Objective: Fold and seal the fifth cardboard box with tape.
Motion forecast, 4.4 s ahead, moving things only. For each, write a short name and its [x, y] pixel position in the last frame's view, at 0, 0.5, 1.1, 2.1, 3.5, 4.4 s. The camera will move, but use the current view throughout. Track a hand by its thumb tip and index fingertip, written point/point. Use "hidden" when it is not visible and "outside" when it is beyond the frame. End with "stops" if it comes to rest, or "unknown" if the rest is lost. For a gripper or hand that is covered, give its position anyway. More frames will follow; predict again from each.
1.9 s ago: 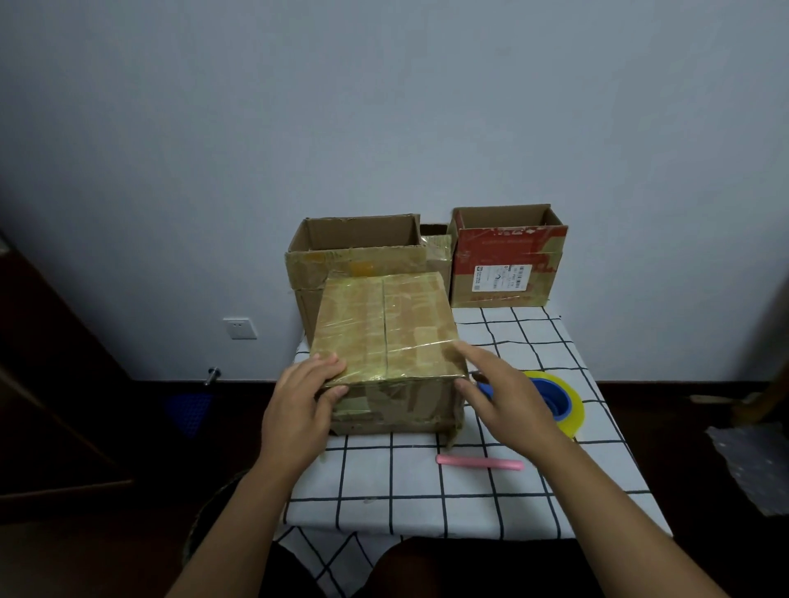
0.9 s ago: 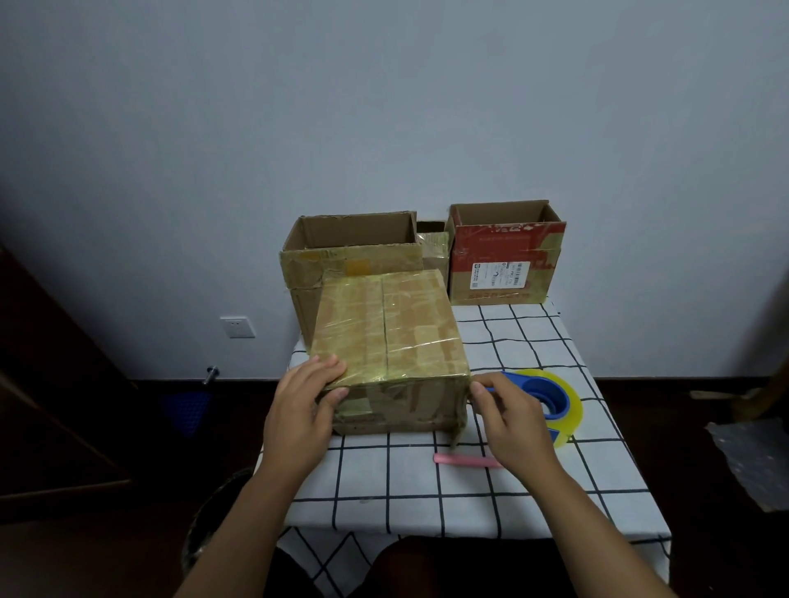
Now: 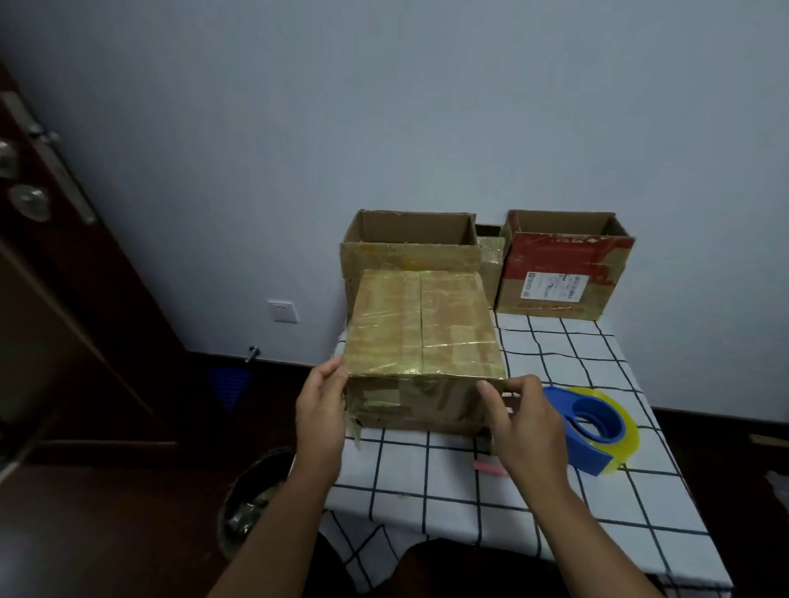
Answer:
taped brown cardboard box: [423, 349] [392, 356] [393, 356] [395, 358] [380, 382] [383, 363]
left hand: [342, 369]/[345, 355] [305, 384]/[311, 380] [314, 385]/[310, 381] [322, 387]/[320, 353] [290, 371]/[297, 358] [344, 392]/[304, 360]
right hand: [483, 383]/[502, 392] [460, 394]/[462, 381] [458, 389]/[466, 383] [461, 341]/[474, 346] [446, 406]/[458, 412] [481, 346]/[486, 359]

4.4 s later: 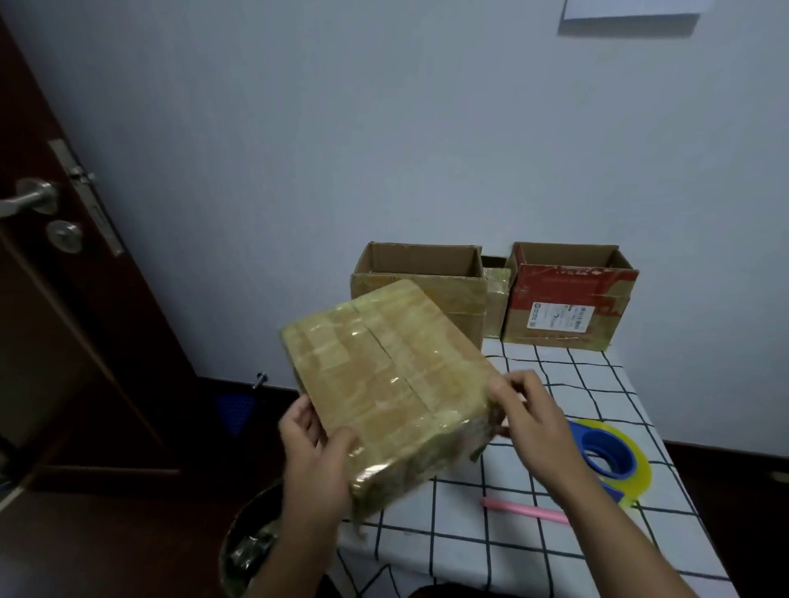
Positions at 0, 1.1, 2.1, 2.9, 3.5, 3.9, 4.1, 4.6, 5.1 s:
taped brown cardboard box: [392, 395] [405, 404] [408, 403] [415, 400] [422, 401] [418, 412] [397, 416] stops
blue tape dispenser with yellow tape roll: [597, 460] [597, 460] [597, 460] [592, 457] [574, 418] [524, 374] [496, 382] [471, 397] [442, 393]
left hand: [353, 423]/[316, 390] [380, 428]/[371, 390] [376, 422]/[379, 396] [388, 421]/[380, 392] [420, 424]/[407, 399] [413, 411]/[402, 378] [363, 348]/[385, 338] [370, 334]/[387, 317] [394, 392]/[361, 318]
right hand: [488, 379]/[492, 391] [456, 456]/[467, 394] [488, 459]/[476, 456] [545, 454]/[555, 438] [574, 438]/[586, 438] [545, 389]/[539, 328] [524, 393]/[500, 336] [506, 387]/[481, 338] [449, 370]/[448, 315]

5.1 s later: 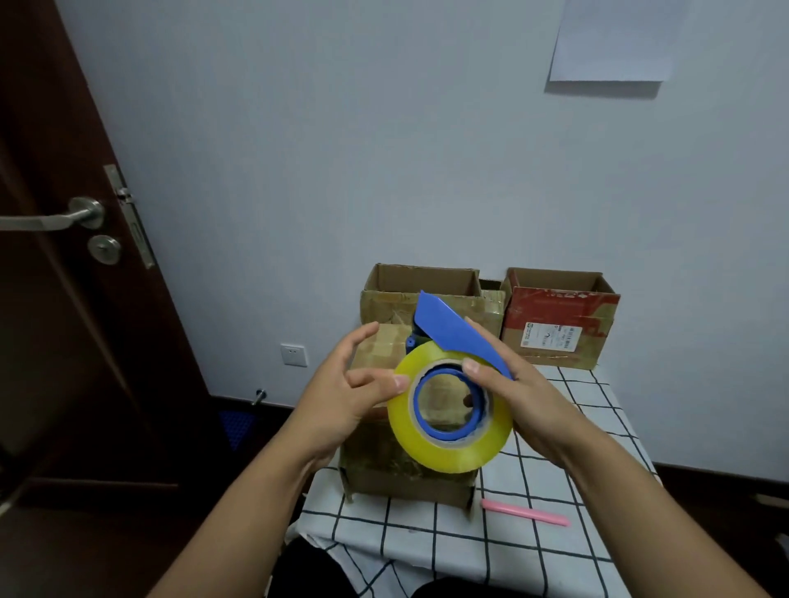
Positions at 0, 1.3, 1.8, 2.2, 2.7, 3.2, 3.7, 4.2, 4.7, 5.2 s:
blue tape dispenser with yellow tape roll: [451, 386] [485, 428] [520, 445] [511, 441] [466, 418] [462, 395] [504, 411] [537, 412] [550, 419] [553, 421]
left hand: [413, 382]/[381, 322] [391, 344]/[394, 351] [357, 359]/[372, 352] [343, 404]/[348, 390] [341, 406]/[337, 385] [356, 405]/[352, 386] [328, 388]/[327, 382] [316, 392]/[312, 389] [331, 394]/[328, 394] [336, 399]/[336, 396]
right hand: [460, 362]/[456, 321] [497, 394]/[463, 397] [529, 411]/[491, 370] [516, 425]/[482, 373] [481, 445]/[440, 379] [489, 427]/[446, 366] [507, 419]/[472, 371] [537, 418]/[501, 372] [551, 421]/[514, 377] [553, 422]/[515, 379]

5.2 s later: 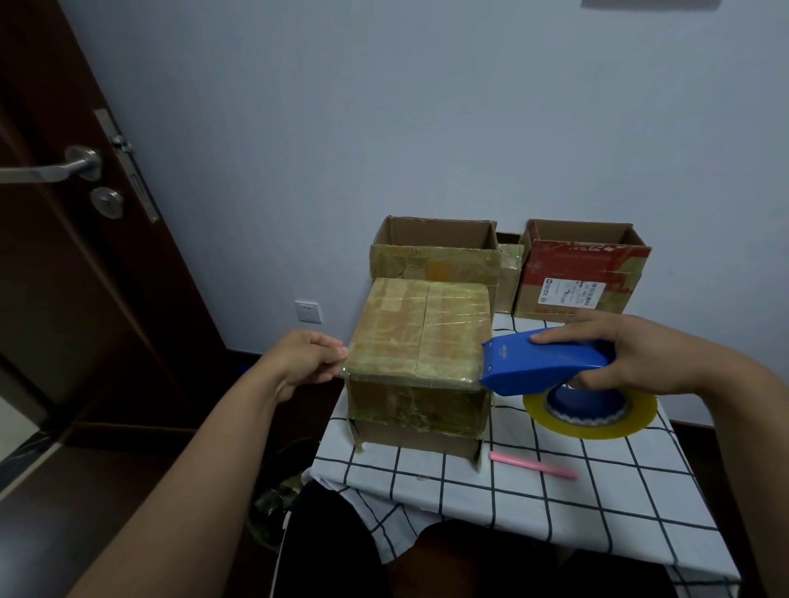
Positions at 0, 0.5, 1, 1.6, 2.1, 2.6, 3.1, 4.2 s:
taped brown cardboard box: [419, 366] [419, 366] [419, 366] [419, 366] [419, 366] [420, 367] [419, 366] [437, 358]
blue tape dispenser with yellow tape roll: [567, 377] [564, 378] [577, 379] [567, 394] [559, 402] [561, 406] [606, 417] [568, 398]
left hand: [344, 353]/[344, 351] [343, 347]/[346, 348] [342, 351]/[345, 356] [350, 366]/[339, 367] [405, 364]/[405, 327] [454, 410]/[450, 365] [467, 399]/[457, 370] [500, 419]/[513, 383]
right hand: [567, 379]/[529, 334] [565, 378]/[523, 336] [577, 377]/[533, 337] [576, 397]/[530, 354] [578, 408]/[532, 352] [554, 410]/[529, 349] [605, 423]/[577, 361] [557, 409]/[550, 366]

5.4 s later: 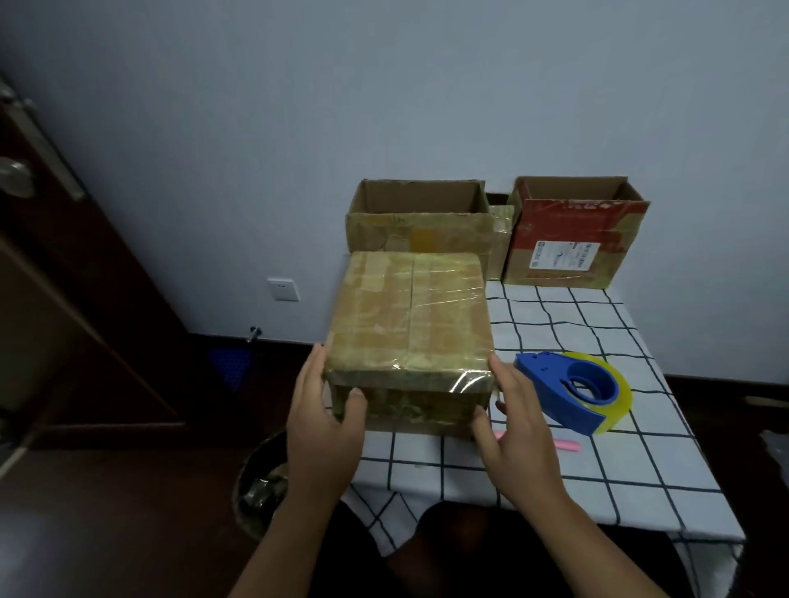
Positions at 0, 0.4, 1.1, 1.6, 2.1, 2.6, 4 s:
left hand: [355, 385]/[322, 342] [352, 395]/[331, 349] [338, 374]/[335, 352] [341, 379]/[340, 372] [370, 374]/[341, 355] [367, 370]/[340, 357] [417, 373]/[350, 337]
right hand: [480, 409]/[493, 354] [486, 416]/[504, 368] [489, 418]/[500, 373] [492, 408]/[495, 396] [487, 384]/[506, 399] [488, 381]/[508, 397] [429, 376]/[447, 350]

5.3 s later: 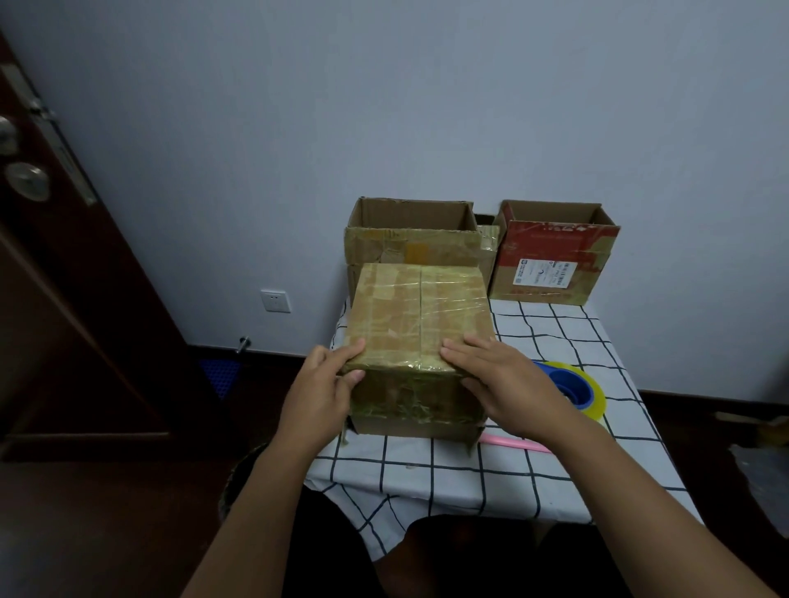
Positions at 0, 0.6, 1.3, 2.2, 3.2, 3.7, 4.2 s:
taped brown cardboard box: [419, 348] [404, 348] [407, 347] [406, 344] [407, 348] [400, 349] [400, 349]
left hand: [358, 369]/[364, 335] [439, 373]/[441, 351] [473, 379]/[458, 354] [455, 371]/[455, 347] [428, 373]/[428, 326] [312, 380]/[324, 365] [322, 382]/[325, 378]
right hand: [463, 379]/[440, 344] [463, 380]/[460, 351] [482, 391]/[483, 377] [469, 398]/[468, 392] [474, 391]/[492, 405] [416, 377]/[409, 348] [418, 378]/[414, 349]

